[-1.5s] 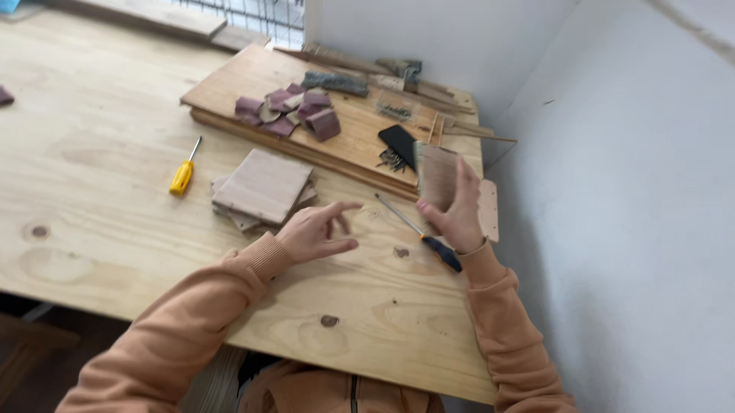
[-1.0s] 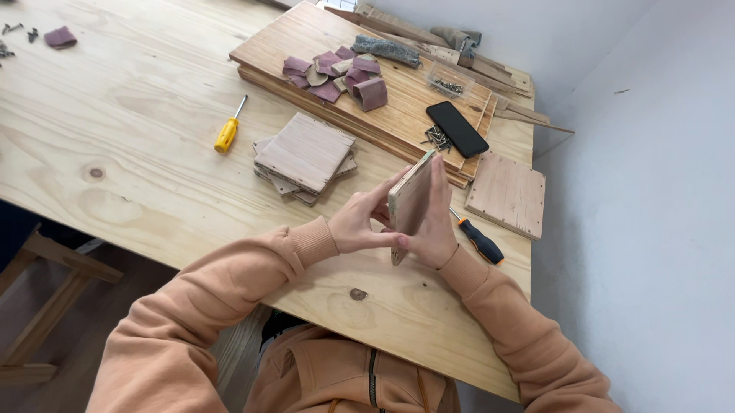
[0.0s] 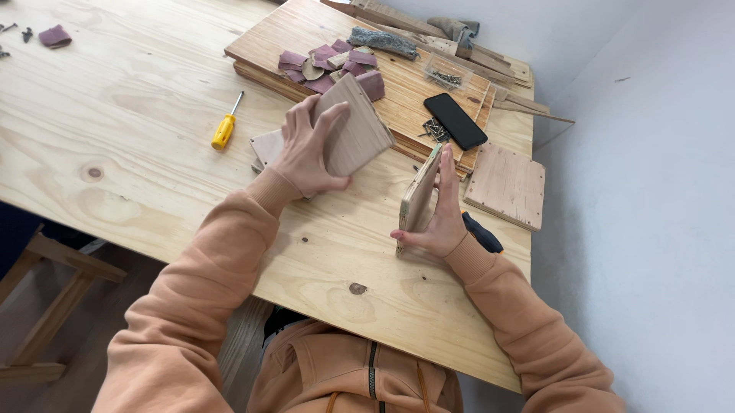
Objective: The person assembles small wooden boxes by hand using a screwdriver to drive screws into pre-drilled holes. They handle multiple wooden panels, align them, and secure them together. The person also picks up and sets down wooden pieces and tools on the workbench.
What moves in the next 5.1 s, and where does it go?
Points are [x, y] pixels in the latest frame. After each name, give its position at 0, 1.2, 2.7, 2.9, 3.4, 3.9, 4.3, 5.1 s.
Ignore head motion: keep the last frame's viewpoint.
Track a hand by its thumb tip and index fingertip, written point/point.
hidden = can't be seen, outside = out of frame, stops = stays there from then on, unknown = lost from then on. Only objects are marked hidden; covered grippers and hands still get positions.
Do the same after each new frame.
light plywood panel with green-marked edge: [419, 195] [416, 203] [413, 197] [413, 196] [411, 196] [401, 170] [396, 174] [391, 171]
square brownish plywood panel: [348, 128] [322, 167] [343, 193] [343, 192] [333, 180] [338, 179] [337, 182] [335, 186]
left hand: [349, 188]/[345, 102] [312, 210]/[335, 145] [370, 247]/[385, 180] [371, 238]/[381, 180] [367, 220]/[365, 173] [384, 207]/[376, 171] [385, 200]/[382, 176] [383, 201]/[387, 172]
right hand: [389, 238]/[449, 151] [391, 253]/[422, 163] [394, 246]/[395, 214] [391, 244]/[394, 216] [388, 246]/[390, 217] [387, 214]/[388, 184] [387, 213]/[395, 168] [385, 214]/[398, 171]

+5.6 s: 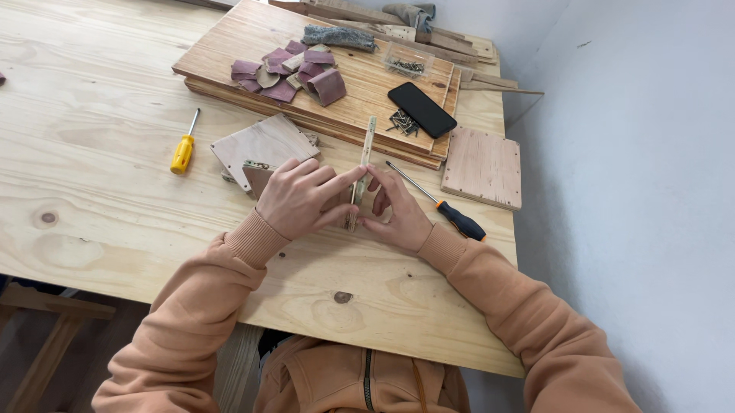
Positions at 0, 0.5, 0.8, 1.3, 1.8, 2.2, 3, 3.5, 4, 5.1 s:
left hand: [359, 207]/[363, 169] [357, 209]/[360, 168] [356, 211]/[359, 171] [357, 212]/[361, 169] [354, 208]/[360, 171] [355, 206]/[362, 172] [356, 205]/[361, 172] [357, 205]/[362, 171] [357, 206]/[363, 171] [342, 212]/[352, 178]
right hand: [358, 218]/[370, 164] [416, 129]/[414, 124] [401, 131]/[405, 131] [404, 125]/[404, 125] [367, 221]/[361, 217] [370, 217]/[366, 209] [359, 225]/[366, 202] [360, 220]/[361, 218] [363, 221]/[361, 215] [363, 222]/[364, 221]

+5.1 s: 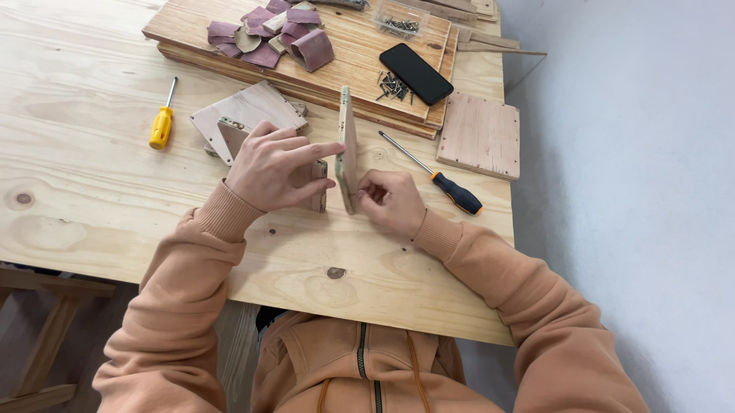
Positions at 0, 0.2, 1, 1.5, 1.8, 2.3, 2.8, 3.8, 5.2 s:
right hand: [357, 193]/[358, 192] [355, 192]/[353, 192] [354, 189]/[354, 193] [354, 189]/[353, 194] [353, 190]/[354, 196] [349, 186]/[350, 190] [356, 179]/[350, 191] [358, 185]/[356, 192] [450, 192]/[451, 176]

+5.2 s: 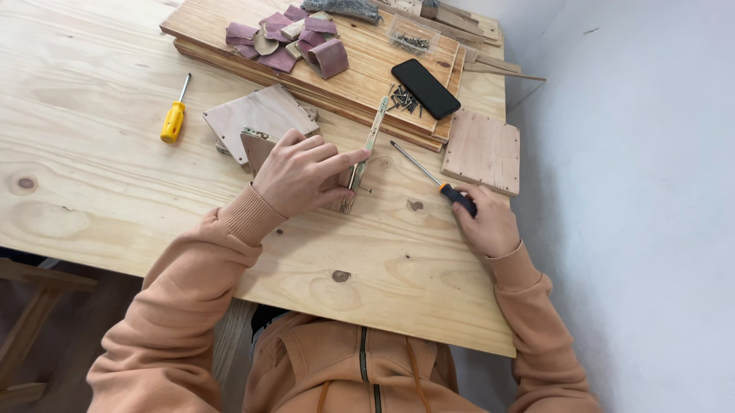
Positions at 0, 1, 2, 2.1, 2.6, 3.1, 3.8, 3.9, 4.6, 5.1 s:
black and orange screwdriver: [447, 189] [467, 208] [460, 218] [471, 213] [468, 211] [467, 210] [464, 206] stops
right hand: [455, 205]/[457, 190] [494, 199]/[496, 206] [484, 211]/[489, 216] [500, 205]/[502, 212] [499, 204]/[501, 212] [498, 203]/[501, 212] [492, 212]/[508, 200] [499, 204]/[507, 196] [496, 206]/[500, 191] [506, 204]/[501, 196]

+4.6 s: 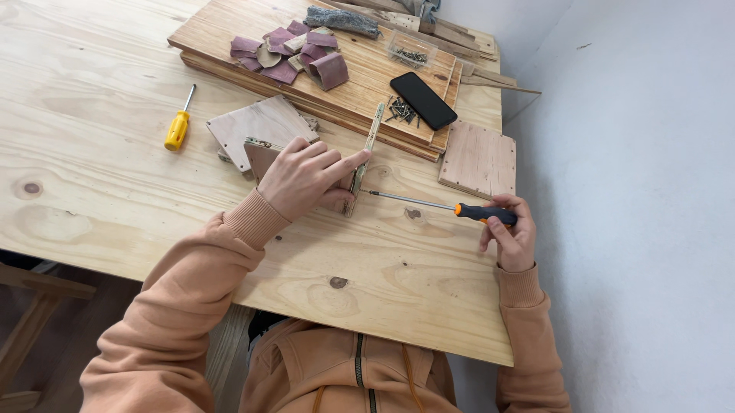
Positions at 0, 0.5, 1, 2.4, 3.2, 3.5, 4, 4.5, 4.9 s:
left hand: [358, 199]/[367, 153] [356, 198]/[368, 151] [358, 198]/[367, 151] [357, 200]/[365, 152] [355, 189]/[359, 166] [356, 191]/[360, 168] [357, 190]/[362, 166] [347, 182]/[360, 166] [350, 184]/[361, 167]

